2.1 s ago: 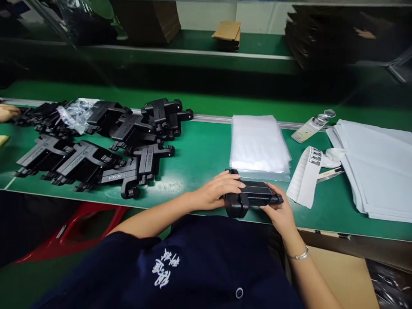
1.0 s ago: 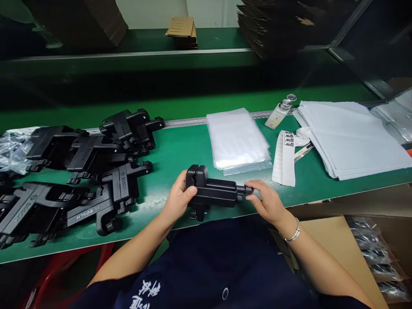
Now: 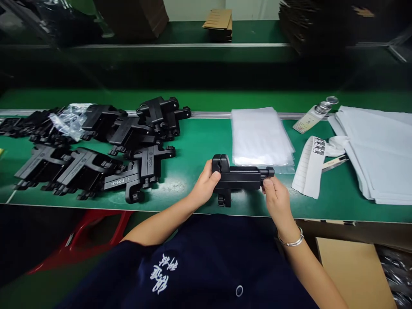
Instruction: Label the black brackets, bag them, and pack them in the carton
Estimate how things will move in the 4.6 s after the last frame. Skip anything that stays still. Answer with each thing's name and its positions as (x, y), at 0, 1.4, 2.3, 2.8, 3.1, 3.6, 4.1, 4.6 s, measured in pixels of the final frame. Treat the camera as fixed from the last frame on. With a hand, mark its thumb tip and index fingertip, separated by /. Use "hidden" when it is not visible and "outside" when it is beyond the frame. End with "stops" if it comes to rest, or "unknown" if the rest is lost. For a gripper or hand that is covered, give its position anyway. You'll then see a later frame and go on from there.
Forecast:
black plastic bracket: (238, 179) (222, 170) (216, 157) (248, 180) (245, 185) (239, 181) (220, 181) (218, 170)
right hand: (264, 179)/(261, 189) (250, 171)/(248, 173) (230, 199)/(222, 193) (265, 173)/(251, 173) (264, 179)/(252, 178) (269, 184)/(262, 178) (223, 197)/(235, 183) (326, 163)/(325, 159)

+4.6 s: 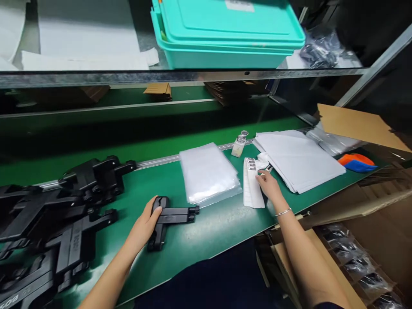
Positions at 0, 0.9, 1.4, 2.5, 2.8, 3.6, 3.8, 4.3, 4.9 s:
black plastic bracket: (169, 217) (174, 214) (174, 214) (161, 233) (159, 234) (159, 235) (159, 234) (151, 236) (161, 229)
white label backing strip: (252, 183) (252, 212) (256, 179) (242, 175) stops
small barcode label: hidden (253, 181) (272, 181) (185, 226) (184, 226) (184, 226) (184, 226) (181, 227) (181, 228)
left hand: (159, 205)/(157, 195) (256, 184)/(253, 181) (249, 172)/(251, 166) (173, 218)/(178, 209) (173, 219)/(178, 209) (173, 219)/(178, 209) (173, 219)/(178, 210) (171, 232)/(178, 222) (173, 248)/(181, 234)
right hand: (258, 175)/(258, 172) (259, 184)/(257, 182) (276, 185)/(274, 185) (185, 219)/(190, 223) (183, 219)/(189, 223) (183, 219)/(190, 223) (183, 219)/(189, 223) (183, 220)/(189, 224) (192, 220)/(185, 208)

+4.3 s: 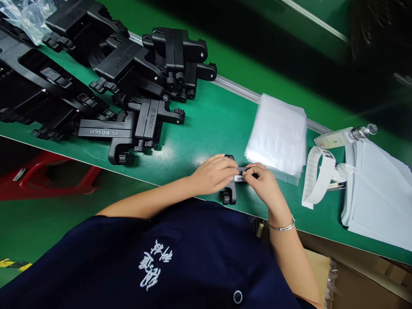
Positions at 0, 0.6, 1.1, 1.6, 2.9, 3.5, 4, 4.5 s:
black plastic bracket: (233, 176) (239, 174) (241, 174) (243, 174) (258, 176) (255, 176) (249, 172) (246, 172)
slim cream utility knife: (336, 185) (336, 185) (336, 185) (336, 185) (336, 185) (336, 185) (349, 206) (283, 210)
left hand: (231, 175)/(239, 171) (225, 188)/(234, 182) (226, 191)/(235, 184) (232, 196)/(242, 183) (233, 179)/(241, 173) (234, 178)/(242, 172) stops
right hand: (243, 173)/(245, 180) (253, 180)/(250, 164) (251, 183)/(248, 166) (252, 182)/(248, 166) (340, 184)/(335, 186) (328, 184)/(334, 191) (344, 202)/(345, 204) (267, 195)/(267, 197)

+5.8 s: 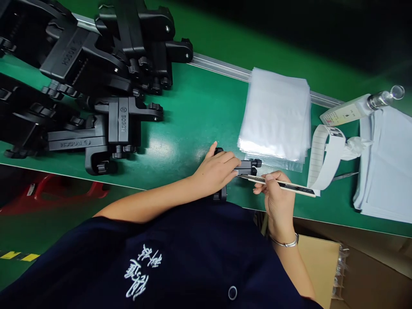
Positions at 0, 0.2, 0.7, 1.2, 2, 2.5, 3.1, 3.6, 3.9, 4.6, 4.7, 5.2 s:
black plastic bracket: (236, 169) (235, 169) (235, 170) (234, 165) (230, 167) (227, 167) stops
small barcode label: hidden hidden (235, 173) (232, 173) (226, 174) (231, 169) (230, 169) (229, 169) (228, 170) (232, 169) (233, 169) (228, 169)
slim cream utility knife: (281, 185) (281, 184) (296, 184) (341, 175) stops
left hand: (235, 171)/(237, 168) (235, 173)/(238, 168) (236, 173)/(239, 168) (233, 168)/(235, 172) (220, 177)/(225, 157) (222, 178)/(228, 158) (222, 178)/(227, 158) (222, 178)/(228, 159) (221, 180)/(228, 167) (220, 179)/(229, 173) (223, 177)/(230, 172) (207, 183)/(218, 172)
right hand: (265, 174)/(265, 180) (266, 173)/(265, 180) (285, 171)/(283, 176) unknown

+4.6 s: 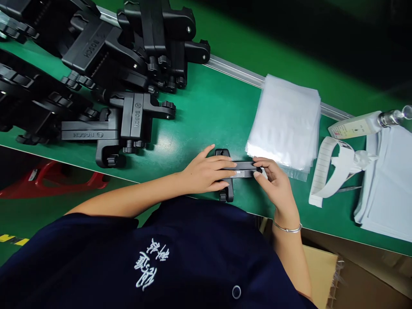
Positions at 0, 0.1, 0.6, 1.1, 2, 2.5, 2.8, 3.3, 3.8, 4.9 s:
black plastic bracket: (236, 171) (237, 170) (235, 170) (280, 183) (331, 210) (338, 214) (329, 218) (293, 228) (258, 184) (269, 165)
small barcode label: (240, 173) (241, 174) (236, 173) (281, 189) hidden hidden hidden hidden (262, 187) hidden
clear plastic bag: hidden hidden hidden hidden (238, 172) (232, 137) (242, 142) (245, 145) (226, 149) (267, 148)
left hand: (227, 182)/(236, 176) (230, 181)/(237, 176) (214, 185)/(225, 176) (266, 146)/(266, 145) (227, 208)/(245, 190) (238, 185)/(251, 174) (238, 180)/(251, 169) (239, 166)/(238, 166) (246, 179)/(244, 181) (262, 163)/(260, 158)
right hand: (256, 172)/(255, 167) (255, 173)/(253, 165) (253, 174)/(251, 164) (282, 199)/(295, 184) (349, 226)/(330, 209) (356, 232)/(324, 221) (343, 240)/(323, 215) (305, 249)/(313, 224) (263, 199)/(268, 186) (270, 179)/(275, 173)

